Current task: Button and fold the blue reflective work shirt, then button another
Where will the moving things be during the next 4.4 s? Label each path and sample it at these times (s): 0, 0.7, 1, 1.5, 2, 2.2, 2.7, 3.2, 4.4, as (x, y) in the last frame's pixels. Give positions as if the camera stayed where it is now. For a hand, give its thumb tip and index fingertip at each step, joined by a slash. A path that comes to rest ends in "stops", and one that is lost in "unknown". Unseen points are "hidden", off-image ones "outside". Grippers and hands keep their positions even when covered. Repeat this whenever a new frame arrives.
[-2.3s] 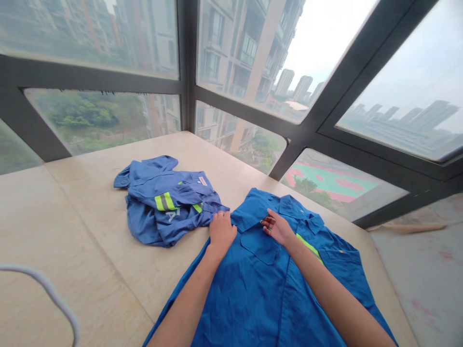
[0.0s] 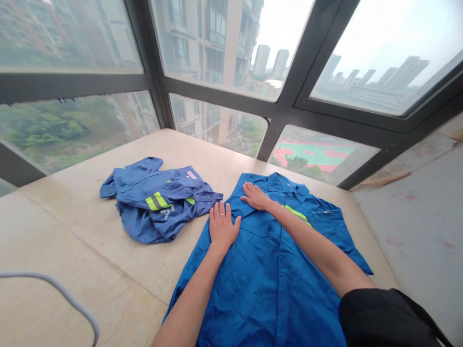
bright blue reflective work shirt: (275, 255) (303, 285) (303, 285) (303, 285) (303, 285) (310, 286) (306, 275) (308, 273) (289, 270)
left hand: (238, 217)/(228, 204) (249, 229)/(245, 218) (279, 283)/(271, 254) outside/(277, 316) outside outside outside outside/(253, 343) (253, 207)/(238, 205)
right hand: (240, 197)/(242, 186) (294, 279)/(295, 254) (299, 270)/(298, 248) (305, 261)/(304, 242) outside outside outside outside (368, 247)/(384, 259)

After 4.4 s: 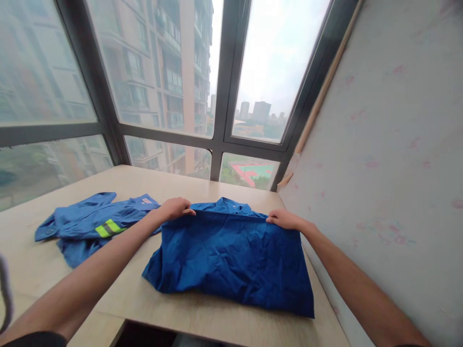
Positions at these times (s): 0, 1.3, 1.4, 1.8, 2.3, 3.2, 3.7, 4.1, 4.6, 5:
bright blue reflective work shirt: (233, 258) (231, 279) (231, 273) (232, 272) (232, 280) (236, 273) (241, 274) (247, 273) (241, 277) (232, 268)
left hand: (196, 213)/(185, 215) (200, 211)/(196, 215) (201, 207)/(199, 210) (202, 211)/(201, 213) (206, 207)/(205, 210) (188, 212)/(190, 211) (159, 267)/(152, 266) (144, 278)/(147, 281) (140, 276)/(135, 277) (142, 278)/(123, 275)
right hand: (267, 220)/(274, 224) (265, 214)/(271, 221) (261, 212)/(267, 218) (262, 219)/(264, 225) (266, 221)/(270, 228) (269, 225)/(271, 231) (259, 225)/(262, 230) (262, 223)/(265, 229) (271, 223)/(270, 227) (229, 294)/(227, 262)

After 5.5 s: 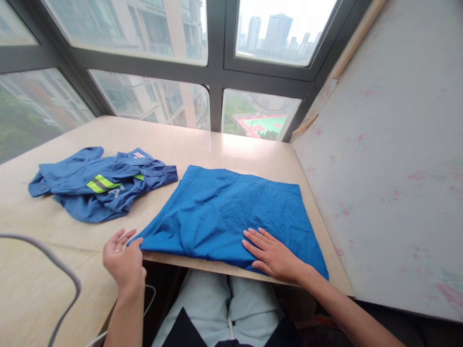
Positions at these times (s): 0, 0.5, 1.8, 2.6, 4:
left hand: (142, 237)/(126, 229) (172, 223)/(173, 213) (204, 199)/(190, 189) (203, 199)/(190, 189) (171, 207)/(171, 203)
right hand: (252, 265)/(241, 244) (259, 235)/(254, 217) (253, 208)/(255, 195) (256, 206)/(255, 196) (260, 206)/(257, 199)

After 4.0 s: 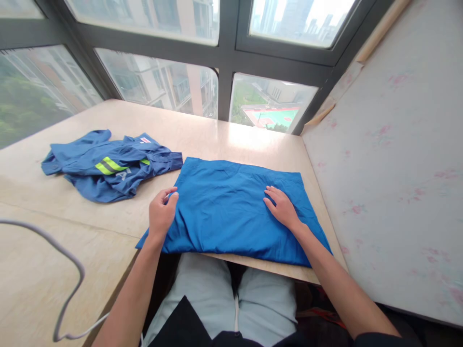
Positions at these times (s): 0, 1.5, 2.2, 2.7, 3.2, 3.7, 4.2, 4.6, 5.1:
bright blue reflective work shirt: (235, 210) (235, 210) (257, 212) (246, 215) (238, 196) (247, 210) (250, 208) (247, 205) (251, 207)
left hand: (176, 193)/(176, 189) (169, 218)/(168, 215) (258, 249)/(261, 210) (182, 210)/(185, 198) (256, 224)/(263, 198) (288, 253)/(291, 234) (298, 261)/(296, 233) (281, 269)/(300, 258) (225, 236)/(224, 213)
right hand: (265, 199)/(262, 191) (212, 173)/(215, 164) (217, 164)/(227, 166) (218, 158)/(222, 154) (236, 149)/(239, 142) (264, 185)/(265, 182) (273, 178)/(272, 175) (274, 179)/(273, 176) (253, 193)/(261, 178)

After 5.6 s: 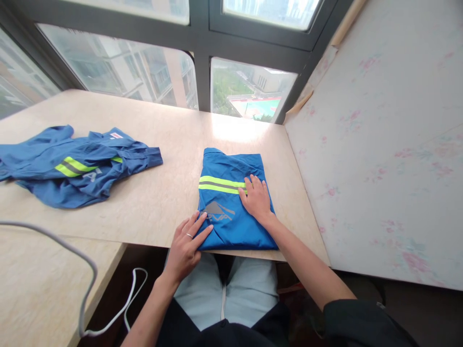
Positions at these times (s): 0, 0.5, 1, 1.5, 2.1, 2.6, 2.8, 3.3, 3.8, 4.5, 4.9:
bright blue reflective work shirt: (234, 200) (234, 203) (236, 205) (236, 205) (236, 205) (236, 205) (239, 204) (240, 204) (254, 204) (275, 191) (275, 190)
left hand: (193, 243)/(215, 227) (203, 189)/(202, 180) (221, 173)/(214, 159) (221, 173)/(214, 159) (209, 180)/(205, 175) (209, 225)/(194, 212) (220, 232)/(206, 212) (219, 231)/(206, 217) (238, 248)/(226, 231) (245, 218)/(235, 205) (253, 232)/(257, 211)
right hand: (240, 189)/(245, 179) (220, 165)/(225, 154) (218, 162)/(224, 155) (247, 167)/(251, 160) (251, 169)/(256, 161) (221, 190)/(221, 169) (213, 211)/(216, 192) (227, 204)/(229, 189) (251, 197)/(253, 185) (283, 183)/(286, 175) (285, 184)/(287, 175)

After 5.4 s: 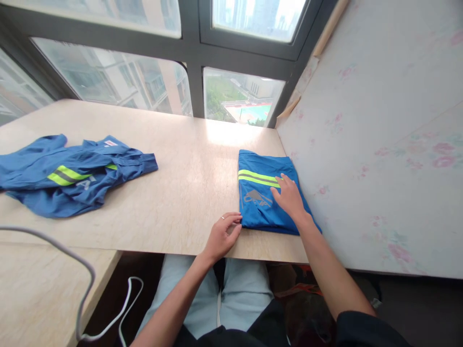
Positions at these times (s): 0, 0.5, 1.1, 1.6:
crumpled periwinkle reflective work shirt: (69, 175) (69, 175) (69, 175) (96, 180)
left hand: (239, 224)/(243, 219) (192, 214)/(199, 212) (96, 191)/(57, 190) (114, 203)/(122, 198)
right hand: (272, 186)/(274, 177) (198, 211)/(193, 210) (190, 204)/(189, 204) (191, 203)/(188, 205)

